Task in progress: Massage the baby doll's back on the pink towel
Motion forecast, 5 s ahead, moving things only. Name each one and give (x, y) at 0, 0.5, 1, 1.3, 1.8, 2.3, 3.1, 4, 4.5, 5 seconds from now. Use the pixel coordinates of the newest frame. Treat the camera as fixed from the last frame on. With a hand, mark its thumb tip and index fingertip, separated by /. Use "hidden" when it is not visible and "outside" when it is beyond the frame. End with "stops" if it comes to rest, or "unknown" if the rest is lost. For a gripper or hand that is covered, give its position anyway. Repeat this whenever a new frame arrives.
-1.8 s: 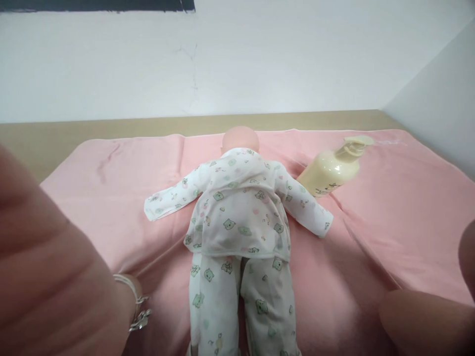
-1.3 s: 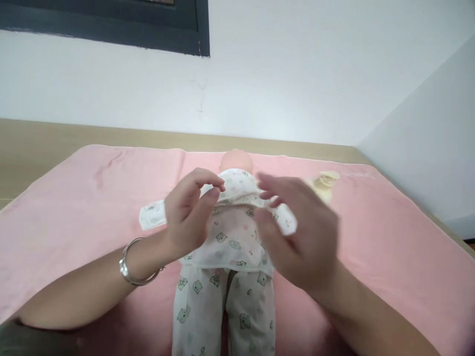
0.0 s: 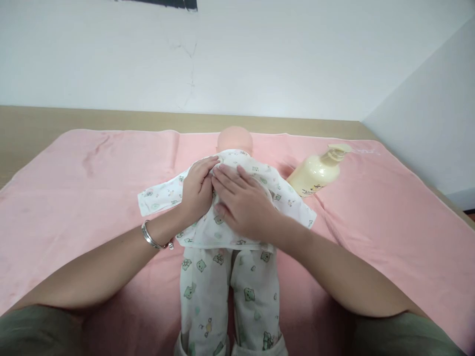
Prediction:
left hand: (211, 174)/(222, 163) (211, 173)/(222, 162) (220, 168)/(222, 157) (230, 182)/(229, 163) (228, 179)/(225, 165) (226, 171)/(221, 160) (231, 180)/(225, 165) (230, 177)/(219, 162) (236, 191)/(227, 169) (235, 191)/(226, 168)
right hand: (217, 198)/(210, 175) (219, 197)/(212, 175) (228, 187)/(235, 165) (239, 168)/(243, 152) (235, 173)/(242, 161) (235, 175)/(245, 163) (242, 167)/(247, 163) (239, 176)/(242, 184) (248, 169)/(246, 176) (245, 169)/(242, 170)

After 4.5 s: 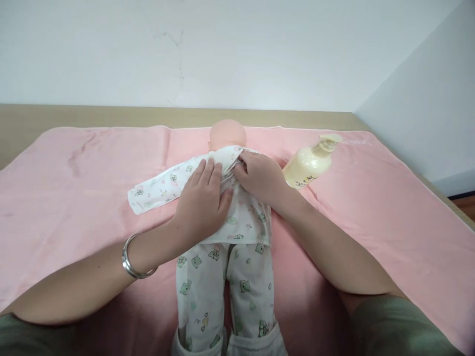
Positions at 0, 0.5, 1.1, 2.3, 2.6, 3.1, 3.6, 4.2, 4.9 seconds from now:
left hand: (229, 186)/(219, 164) (228, 186)/(219, 163) (214, 157)/(217, 166) (214, 163)/(219, 153) (218, 168)/(221, 153) (220, 177)/(224, 158) (217, 175)/(222, 157) (214, 171)/(217, 154) (213, 167)/(217, 152)
right hand: (241, 163)/(239, 170) (238, 163)/(235, 164) (224, 179)/(225, 164) (219, 180)/(224, 156) (226, 166)/(235, 147) (232, 161)/(236, 145) (230, 164)/(233, 144) (226, 171)/(235, 148) (224, 174)/(233, 151)

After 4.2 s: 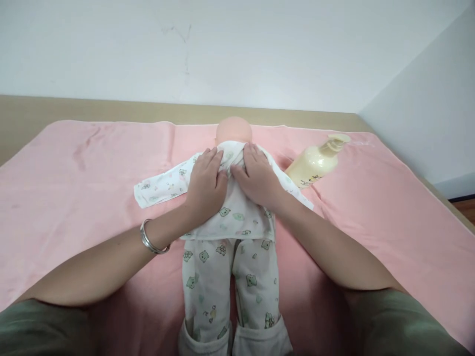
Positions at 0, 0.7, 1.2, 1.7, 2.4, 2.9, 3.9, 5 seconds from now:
left hand: (222, 168)/(224, 151) (220, 164)/(224, 150) (221, 169)/(225, 151) (219, 167)/(225, 151) (228, 179)/(230, 156) (224, 170)/(228, 154) (222, 160)/(230, 159) (219, 162)/(226, 163)
right hand: (233, 168)/(241, 146) (231, 171)/(240, 148) (228, 170)/(236, 145) (232, 168)/(232, 147) (239, 160)/(246, 141) (234, 165)/(240, 143) (231, 157)/(226, 136) (231, 171)/(220, 150)

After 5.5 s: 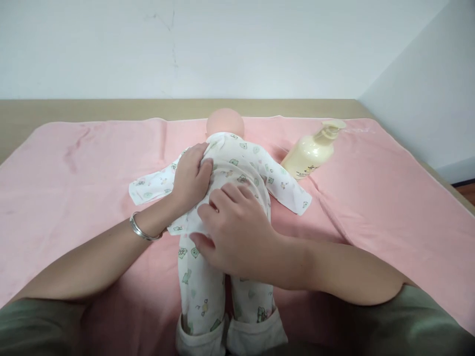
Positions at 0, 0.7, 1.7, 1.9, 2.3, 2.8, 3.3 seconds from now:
baby doll in white patterned pajamas: (224, 212) (221, 210) (225, 214) (225, 215) (227, 223) stops
right hand: (204, 223)/(209, 218) (224, 246)/(217, 252) (225, 247)/(212, 246) (229, 251)/(212, 247) (279, 187)/(274, 175) outside (293, 102)/(290, 125)

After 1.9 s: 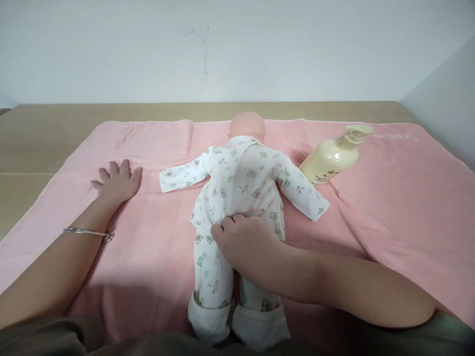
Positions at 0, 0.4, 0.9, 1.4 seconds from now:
left hand: (139, 166)/(128, 178) (132, 166)/(119, 180) (209, 118)/(209, 119) (311, 105)/(341, 101)
right hand: (240, 245)/(225, 238) (292, 185)/(289, 174) outside (315, 106)/(311, 129)

